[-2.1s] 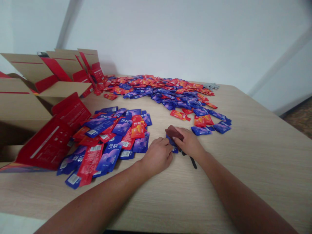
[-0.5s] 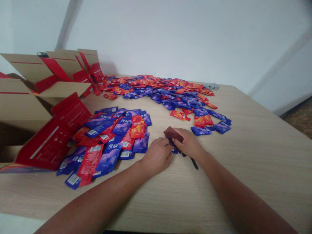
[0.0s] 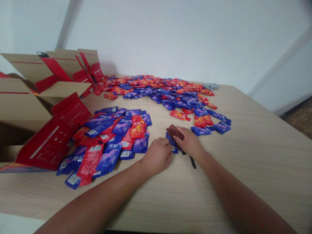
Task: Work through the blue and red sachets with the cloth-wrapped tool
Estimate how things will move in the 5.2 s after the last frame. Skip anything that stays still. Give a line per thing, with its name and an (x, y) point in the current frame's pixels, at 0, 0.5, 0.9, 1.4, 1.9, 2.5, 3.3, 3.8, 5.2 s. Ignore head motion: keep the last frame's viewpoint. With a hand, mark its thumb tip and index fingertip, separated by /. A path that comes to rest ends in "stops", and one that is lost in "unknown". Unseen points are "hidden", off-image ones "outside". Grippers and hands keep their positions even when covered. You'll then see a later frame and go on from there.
brown cloth-wrapped tool: (177, 135) (179, 134) (176, 136) (180, 134) (178, 135) (177, 134) (177, 134) (176, 134) (183, 130)
blue sachet: (172, 143) (172, 142) (172, 144) (172, 141) (165, 136) (148, 139) (116, 145) stops
red sachet: (180, 115) (180, 115) (180, 115) (180, 115) (180, 115) (180, 115) (180, 115) (182, 116) (174, 147)
left hand: (171, 153)/(171, 154) (171, 153)/(171, 154) (171, 153)/(171, 154) (174, 156)/(175, 148) (163, 145)/(169, 138) (142, 124)/(146, 114) (166, 123)/(168, 118) (178, 120)/(179, 115) (184, 172)/(179, 158)
right hand: (176, 137)/(173, 127) (177, 135)/(175, 126) (176, 138)/(171, 128) (179, 134)/(177, 126) (177, 136)/(174, 127) (177, 136)/(175, 126) (176, 137)/(173, 128) (176, 136)/(173, 128) (181, 130)/(179, 127)

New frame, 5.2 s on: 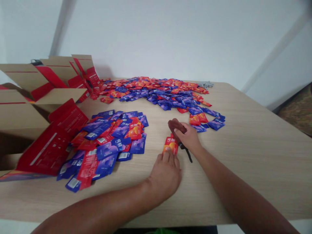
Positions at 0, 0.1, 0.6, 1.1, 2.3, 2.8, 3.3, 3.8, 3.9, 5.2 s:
brown cloth-wrapped tool: (178, 129) (176, 130) (169, 145) (173, 135) (171, 138) (168, 143) stops
red sachet: (171, 146) (170, 146) (171, 147) (171, 148) (170, 150) (169, 153) stops
left hand: (180, 169)/(175, 156) (181, 171)/(175, 158) (183, 173)/(174, 159) stops
right hand: (176, 130)/(175, 126) (175, 132)/(173, 127) (170, 148)/(163, 141) (173, 137)/(168, 128) (170, 142)/(164, 132) (168, 145)/(161, 136) stops

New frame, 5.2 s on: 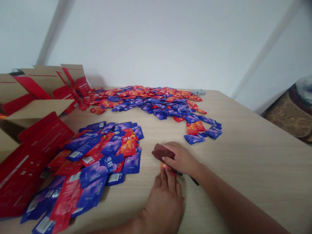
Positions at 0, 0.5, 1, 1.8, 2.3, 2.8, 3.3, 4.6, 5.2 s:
brown cloth-wrapped tool: (166, 155) (167, 155) (166, 158) (170, 149) (167, 156) (170, 148) (169, 148) (167, 154) (173, 143)
red sachet: (168, 169) (169, 168) (169, 170) (169, 164) (169, 169) (169, 163) (169, 164) (168, 167) (169, 158)
left hand: (184, 196)/(175, 178) (185, 196)/(175, 178) (184, 196)/(175, 178) (184, 196)/(175, 178) (184, 197)/(175, 178) (185, 196)/(176, 179) (185, 197)/(176, 180) (185, 197)/(175, 179) (170, 177)/(172, 175)
right hand: (166, 159)/(159, 149) (167, 158)/(159, 149) (167, 163)/(158, 151) (168, 152)/(163, 143) (167, 160)/(159, 149) (169, 152)/(164, 143) (168, 152)/(163, 142) (168, 158)/(160, 147) (172, 145)/(170, 137)

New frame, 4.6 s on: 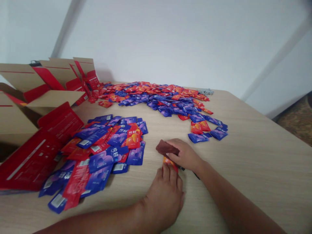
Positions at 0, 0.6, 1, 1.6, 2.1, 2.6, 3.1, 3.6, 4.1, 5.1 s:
brown cloth-wrapped tool: (170, 150) (176, 140) (179, 139) (179, 139) (167, 150) (173, 144) (169, 148) (168, 151) (171, 146) (169, 148)
red sachet: (170, 162) (171, 154) (174, 157) (174, 159) (171, 157) (167, 154) (168, 162) (169, 164) (167, 157) (167, 160)
left hand: (185, 192)/(176, 175) (171, 172)/(173, 170) (164, 166)/(177, 155) (173, 167)/(171, 158) (169, 162)/(165, 157) (167, 161)/(164, 155) (169, 164)/(167, 161) (170, 165)/(166, 164) stops
right hand: (170, 154)/(163, 143) (175, 142)/(173, 134) (177, 139)/(175, 133) (177, 138)/(177, 130) (168, 154)/(162, 142) (172, 147)/(168, 136) (170, 151)/(163, 140) (170, 156)/(160, 144) (172, 150)/(165, 138) (170, 152)/(162, 140)

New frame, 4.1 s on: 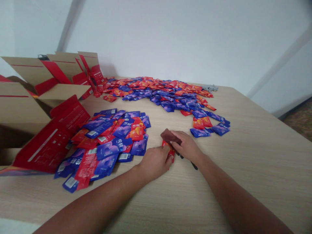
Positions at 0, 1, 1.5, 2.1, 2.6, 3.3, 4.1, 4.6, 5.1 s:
right hand: (173, 143)/(167, 132) (172, 145)/(164, 134) (172, 147)/(162, 136) (174, 142)/(169, 131) (172, 143)/(166, 133) stops

